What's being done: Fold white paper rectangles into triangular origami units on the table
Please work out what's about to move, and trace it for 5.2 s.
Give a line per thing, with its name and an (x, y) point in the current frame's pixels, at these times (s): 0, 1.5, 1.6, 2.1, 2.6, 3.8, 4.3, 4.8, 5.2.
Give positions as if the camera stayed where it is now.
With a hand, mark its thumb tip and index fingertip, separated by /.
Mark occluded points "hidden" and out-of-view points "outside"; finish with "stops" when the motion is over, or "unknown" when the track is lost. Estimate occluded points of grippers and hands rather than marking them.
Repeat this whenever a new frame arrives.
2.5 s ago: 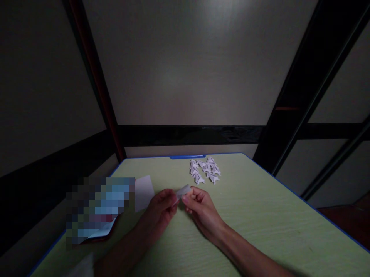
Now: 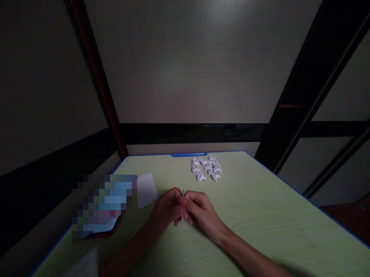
white paper sheet: (183, 205) (186, 210) (185, 209) (182, 203) (181, 204) (184, 188) (184, 201) (185, 196) (182, 195)
left hand: (189, 205)/(181, 207) (191, 212)/(187, 212) (189, 206)/(188, 210) (179, 193)/(177, 202) unknown
right hand: (180, 196)/(186, 214) (183, 201)/(190, 213) (184, 197)/(190, 212) (184, 194)/(186, 210) (182, 197)/(185, 208) (183, 196)/(187, 195) (185, 193)/(183, 194) (185, 191)/(183, 192) (199, 182)/(201, 182)

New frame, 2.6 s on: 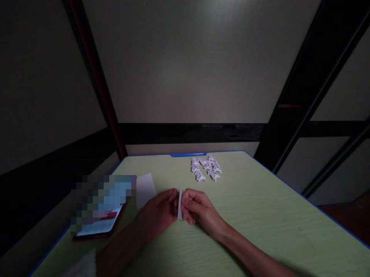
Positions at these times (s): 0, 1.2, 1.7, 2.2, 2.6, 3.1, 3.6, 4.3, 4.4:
white paper sheet: (180, 205) (183, 189) (184, 201) (184, 197) (181, 196) (186, 199) (184, 197) (184, 190) (184, 189)
right hand: (182, 198)/(184, 209) (183, 196)/(187, 195) (185, 193)/(182, 194) (184, 191)/(182, 192) (198, 182)/(200, 182) (189, 189)/(191, 200) (189, 190)/(190, 198) (190, 184)/(191, 193) (189, 185)/(192, 194)

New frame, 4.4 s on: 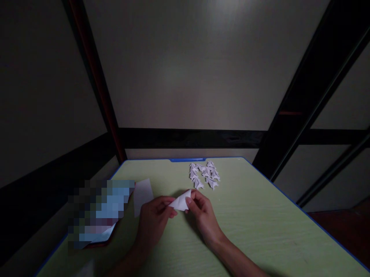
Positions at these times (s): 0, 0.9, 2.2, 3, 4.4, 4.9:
white paper sheet: (182, 201) (182, 207) (183, 210) (185, 214) (187, 214) (183, 216)
left hand: (174, 208)/(176, 201) (182, 207)/(182, 214) (183, 211)/(180, 220) (185, 214)/(181, 228) (187, 213)/(185, 226) (187, 210)/(185, 224)
right hand: (186, 197)/(189, 206) (184, 203)/(188, 207) (184, 207)/(191, 206) (187, 200)/(188, 200) (188, 195)/(192, 202) (182, 197)/(187, 205)

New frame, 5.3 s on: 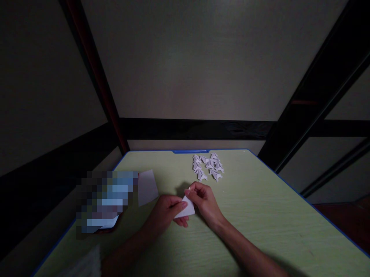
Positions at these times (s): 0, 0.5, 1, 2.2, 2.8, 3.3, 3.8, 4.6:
white paper sheet: (187, 208) (187, 208) (189, 201) (186, 194) (185, 193) (183, 203) (188, 210) (193, 204)
left hand: (189, 202)/(189, 215) (190, 203)/(189, 216) (190, 203)/(188, 216) (186, 197)/(187, 203) (186, 197)/(187, 204) (187, 197)/(185, 214) (190, 201)/(191, 218) (189, 201)/(184, 217)
right hand: (185, 189)/(190, 196) (184, 191)/(188, 198) (189, 187)/(196, 195) (188, 186)/(189, 194) (187, 188)/(191, 195) (183, 195)/(188, 205) (190, 187)/(192, 210) (194, 185)/(199, 199)

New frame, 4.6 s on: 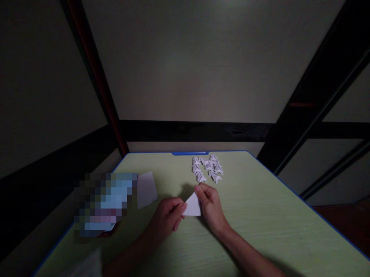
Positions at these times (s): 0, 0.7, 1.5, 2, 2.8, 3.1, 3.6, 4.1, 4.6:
white paper sheet: (193, 206) (186, 215) (182, 194) (175, 219) (171, 201) (179, 198) (184, 197) (179, 194) (181, 195)
left hand: (188, 204)/(183, 219) (185, 203)/(180, 215) (176, 190)/(174, 201) (181, 195)/(173, 207) (164, 186)/(162, 192) (179, 196)/(175, 199) (185, 204)/(183, 197) (172, 189)/(168, 192) (182, 196)/(181, 197)
right hand: (193, 187)/(199, 201) (186, 193)/(194, 207) (192, 185)/(192, 197) (177, 206)/(180, 215) (174, 209)/(177, 211) (182, 195)/(183, 202) (184, 193)/(188, 198) (186, 190)/(191, 198) (181, 195)/(183, 198)

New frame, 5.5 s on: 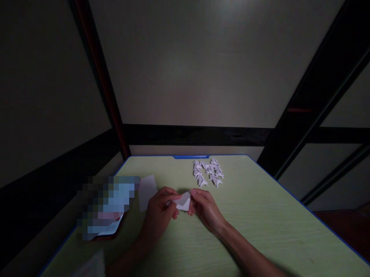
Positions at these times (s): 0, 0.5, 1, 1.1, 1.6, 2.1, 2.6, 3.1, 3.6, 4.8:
white paper sheet: (183, 202) (193, 206) (188, 203) (187, 203) (188, 210) (188, 214) (189, 219) (184, 213) (185, 205) (184, 206)
left hand: (176, 202)/(183, 200) (185, 212)/(195, 206) (185, 204)/(186, 210) (183, 203)/(184, 208) (186, 206)/(184, 211) (188, 208)/(183, 205) (188, 211)/(186, 218) (185, 207)/(183, 213) (184, 202)/(183, 213) (183, 203)/(183, 213)
right hand: (191, 190)/(189, 204) (190, 195)/(194, 200) (185, 200)/(188, 204) (186, 202)/(187, 202) (190, 200)/(185, 200) (189, 205)/(185, 202) (190, 208)/(188, 205) (181, 205)/(185, 207) (186, 197)/(190, 202) (185, 202)/(189, 210)

